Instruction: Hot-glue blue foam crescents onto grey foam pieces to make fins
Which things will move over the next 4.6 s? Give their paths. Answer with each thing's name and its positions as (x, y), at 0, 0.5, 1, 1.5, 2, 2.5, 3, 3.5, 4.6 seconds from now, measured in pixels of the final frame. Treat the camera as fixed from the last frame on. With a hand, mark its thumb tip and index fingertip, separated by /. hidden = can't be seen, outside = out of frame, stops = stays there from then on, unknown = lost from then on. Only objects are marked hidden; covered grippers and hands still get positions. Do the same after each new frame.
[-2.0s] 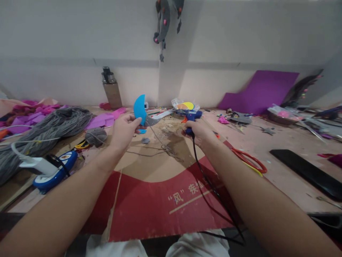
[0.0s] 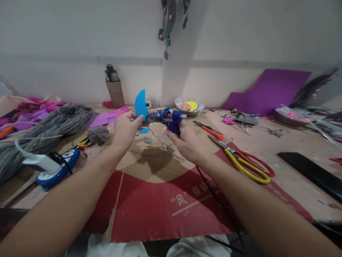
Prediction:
blue foam crescent partly wrapped in grey yarn: (142, 110) (143, 110) (143, 109) (143, 109) (145, 110) (144, 110) (144, 110) (147, 111) (164, 123)
blue hot glue gun: (171, 118) (173, 117) (173, 117) (173, 117) (176, 114) (176, 114) (179, 114) (187, 131) hidden
loose grey yarn strand: (169, 149) (169, 149) (169, 149) (169, 149) (169, 149) (169, 149) (169, 149) (169, 149) (179, 149)
left hand: (144, 116)/(143, 119) (147, 116)/(146, 119) (146, 116)/(145, 118) (146, 116)/(145, 118) (148, 116)/(146, 118) (147, 116)/(146, 118) (147, 116)/(146, 117) (151, 117)/(149, 120) (166, 129)/(163, 131)
right hand: (167, 130)/(164, 121) (169, 128)/(167, 121) (169, 128)/(166, 121) (169, 128)/(167, 122) (172, 125)/(170, 120) (172, 126)/(169, 122) (174, 124)/(174, 122) (190, 126)/(197, 127) (172, 123)/(172, 126)

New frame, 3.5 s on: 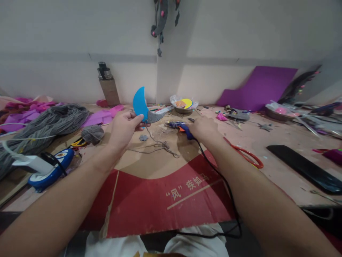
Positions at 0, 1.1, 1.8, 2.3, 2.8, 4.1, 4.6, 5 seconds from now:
blue foam crescent partly wrapped in grey yarn: (141, 109) (158, 121) (153, 119) (159, 120) stops
loose grey yarn strand: (164, 146) (172, 146) (170, 145) (172, 146) stops
left hand: (145, 115)/(143, 118) (160, 127)/(157, 129) (157, 125)/(151, 128) (163, 127)/(158, 130) (165, 129)/(161, 128) (166, 135)/(162, 129) (167, 134)/(162, 127) (165, 131)/(163, 126)
right hand: (184, 123)/(191, 125) (166, 121)/(165, 124) (169, 121)/(169, 124) (168, 118)/(171, 121) (169, 117)/(173, 122) (167, 120)/(169, 124) (166, 123)/(171, 126) (168, 126)/(169, 125)

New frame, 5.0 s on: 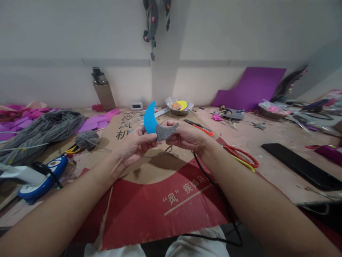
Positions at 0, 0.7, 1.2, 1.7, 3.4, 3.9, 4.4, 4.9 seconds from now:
blue foam crescent partly wrapped in grey yarn: (152, 125) (151, 128) (151, 135) (151, 135) hidden (94, 113) (102, 114) (133, 119)
loose grey yarn strand: (169, 149) (168, 150) (170, 152) hidden (141, 147) (158, 151) (181, 146) (140, 154)
left hand: (159, 135)/(157, 130) (156, 128)/(155, 133) (149, 121)/(149, 128) (154, 127)/(154, 130) unknown
right hand: (162, 130)/(164, 128) (158, 124)/(159, 129) (153, 131)/(159, 136) (153, 129)/(161, 137) (144, 147)/(141, 150) (165, 150)/(158, 158) (209, 135)/(203, 173) (160, 122)/(163, 116)

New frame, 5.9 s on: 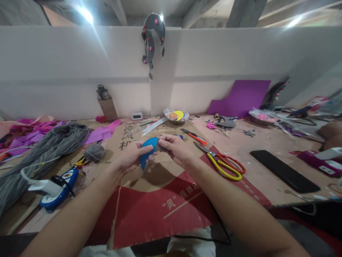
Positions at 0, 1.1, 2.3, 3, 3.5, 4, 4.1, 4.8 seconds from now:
blue foam crescent partly wrapped in grey yarn: (150, 146) (136, 136) stops
blue hot glue gun: hidden (176, 134) (158, 135) (155, 139) (155, 139) (157, 137) stops
left hand: (154, 147)/(154, 150) (142, 139)/(140, 140) (140, 141)/(138, 141) (138, 141)/(137, 141) stops
right hand: (157, 141)/(161, 144) (177, 140)/(178, 140) (158, 144)/(157, 135) (156, 148)/(155, 140) (156, 147)/(155, 139) (158, 145)/(157, 138) stops

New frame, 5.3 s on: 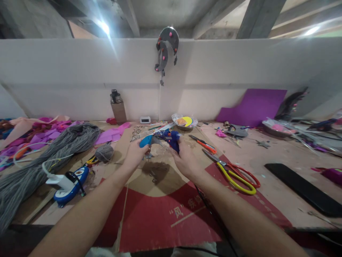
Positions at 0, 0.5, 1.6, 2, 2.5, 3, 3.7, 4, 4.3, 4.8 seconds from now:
blue foam crescent partly wrapped in grey yarn: (148, 140) (148, 140) (148, 139) (149, 139) (150, 140) (151, 140) (154, 144) (155, 143) (156, 145) (158, 145)
blue hot glue gun: (170, 138) (170, 139) (182, 146) (187, 150) stops
loose grey yarn strand: (153, 172) (153, 172) (153, 172) (153, 172) (155, 155) (155, 156) (162, 153) (163, 153) (166, 154) (175, 157)
left hand: (149, 146)/(149, 146) (149, 146)/(149, 146) (153, 145)/(149, 145) (152, 144)/(150, 143) (152, 145)/(151, 144) (154, 146)/(152, 146) (157, 149)/(156, 148) (156, 148)/(156, 150) (158, 149)/(157, 151) (161, 151)/(159, 151)

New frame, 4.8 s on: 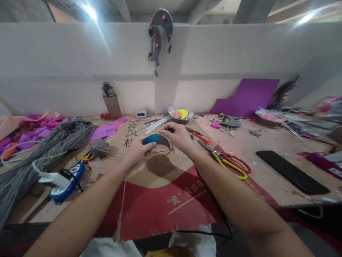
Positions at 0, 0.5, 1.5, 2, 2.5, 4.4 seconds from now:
blue foam crescent partly wrapped in grey yarn: (153, 138) (151, 139) (154, 131) (150, 136) (138, 129) (133, 133)
blue hot glue gun: (191, 136) (191, 136) (191, 136) (191, 136) (191, 136) (165, 135)
loose grey yarn strand: (170, 149) (170, 152) (164, 154) (164, 154) (156, 156) (151, 155)
left hand: (157, 144)/(155, 144) (154, 143)/(154, 142) (147, 132)/(145, 129) (155, 140)/(154, 143) (142, 130)/(142, 134) (138, 132)/(135, 136)
right hand: (161, 131)/(161, 133) (157, 134)/(160, 136) (157, 138)/(161, 138) (157, 144)/(158, 145) (153, 142)/(153, 139) (163, 139)/(165, 137)

